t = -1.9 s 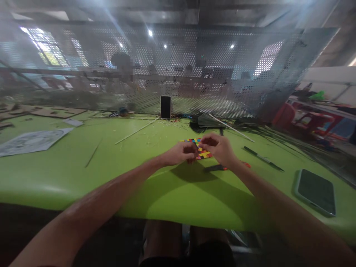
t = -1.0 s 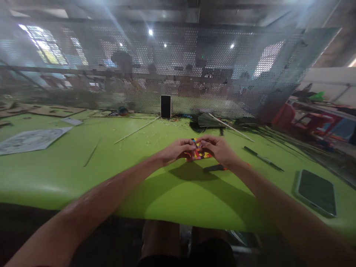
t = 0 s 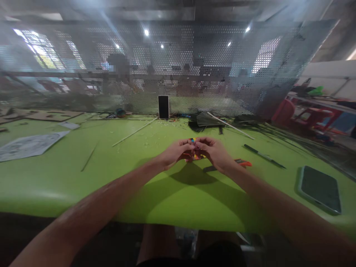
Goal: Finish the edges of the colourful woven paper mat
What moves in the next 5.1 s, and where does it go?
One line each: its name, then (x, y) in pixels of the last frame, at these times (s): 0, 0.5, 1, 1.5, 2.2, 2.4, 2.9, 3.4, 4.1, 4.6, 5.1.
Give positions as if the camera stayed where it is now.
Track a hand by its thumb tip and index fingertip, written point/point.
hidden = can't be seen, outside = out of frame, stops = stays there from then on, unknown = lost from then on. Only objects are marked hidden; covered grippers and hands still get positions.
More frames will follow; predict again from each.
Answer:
left hand: (196, 147)/(195, 149) (194, 144)/(192, 146) (193, 143)/(192, 146) (193, 144)/(192, 146) (197, 148)/(193, 149) (201, 151)/(194, 152) (201, 154)/(195, 153) (194, 148)/(194, 147) (196, 146)/(188, 144) (196, 145)/(193, 143) (194, 149)/(193, 149)
right hand: (195, 143)/(195, 143) (198, 145)/(197, 142) (198, 149)/(197, 143) (199, 146)/(198, 145) (199, 150)/(196, 155) (202, 150)/(199, 155) (203, 149)/(201, 154) (198, 142)/(201, 146) (197, 145)/(201, 149) (196, 149)/(199, 152) (194, 150)/(198, 156)

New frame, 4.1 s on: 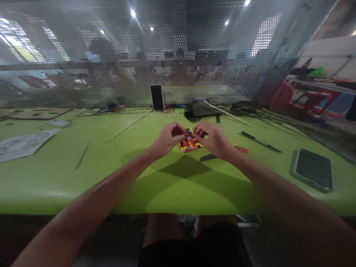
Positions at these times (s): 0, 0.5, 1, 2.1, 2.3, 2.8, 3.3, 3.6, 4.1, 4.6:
colourful woven paper mat: (190, 140) (189, 140) (189, 141) (187, 139) (188, 138) (191, 139) (189, 139) (187, 139) (192, 139) (191, 131)
left hand: (191, 135)/(184, 134) (192, 135)/(189, 133) (190, 139)/(190, 139) (177, 127)/(176, 129) (177, 128)/(177, 129) (184, 133)/(181, 137) (186, 143)/(183, 142) (186, 142)/(184, 145) (185, 142)/(180, 128) (185, 133)/(176, 111)
right hand: (193, 135)/(198, 139) (192, 139)/(195, 142) (191, 140)/(194, 145) (198, 146)/(200, 149) (194, 155)/(197, 157) (199, 129)/(200, 130) (194, 139)/(196, 141) (189, 148)/(192, 149) (208, 128)/(210, 126) (198, 135)/(199, 129)

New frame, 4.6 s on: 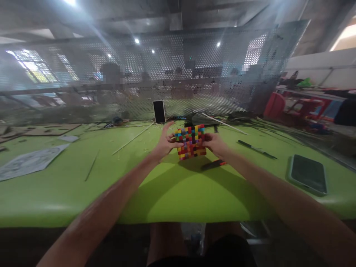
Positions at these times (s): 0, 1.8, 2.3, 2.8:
colourful woven paper mat: (191, 142) (168, 138) (178, 142) (180, 138)
left hand: (185, 144)/(177, 124) (171, 124)/(165, 137) (175, 129)/(173, 137) (178, 131)/(177, 130)

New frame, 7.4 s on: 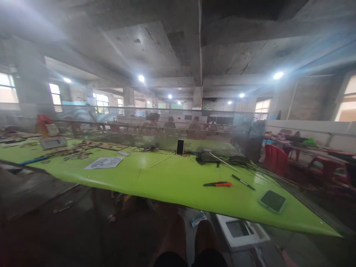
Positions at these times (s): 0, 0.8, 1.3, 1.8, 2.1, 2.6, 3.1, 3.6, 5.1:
colourful woven paper mat: hidden hidden hidden (174, 186) (187, 169) (190, 176) (191, 176) (190, 176) (188, 176)

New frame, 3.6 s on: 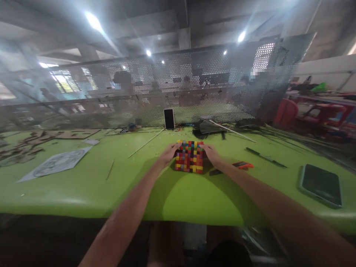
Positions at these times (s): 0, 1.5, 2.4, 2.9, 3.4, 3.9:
long thin pale stick: (233, 131) (233, 131) (233, 131) (233, 131) (233, 131) (219, 137)
left hand: (183, 143)/(185, 149) (185, 155)/(184, 149) (180, 152)/(181, 148) (177, 150)/(179, 150) stops
right hand: (199, 145)/(197, 149) (202, 151)/(199, 150) (229, 146)/(228, 146) unknown

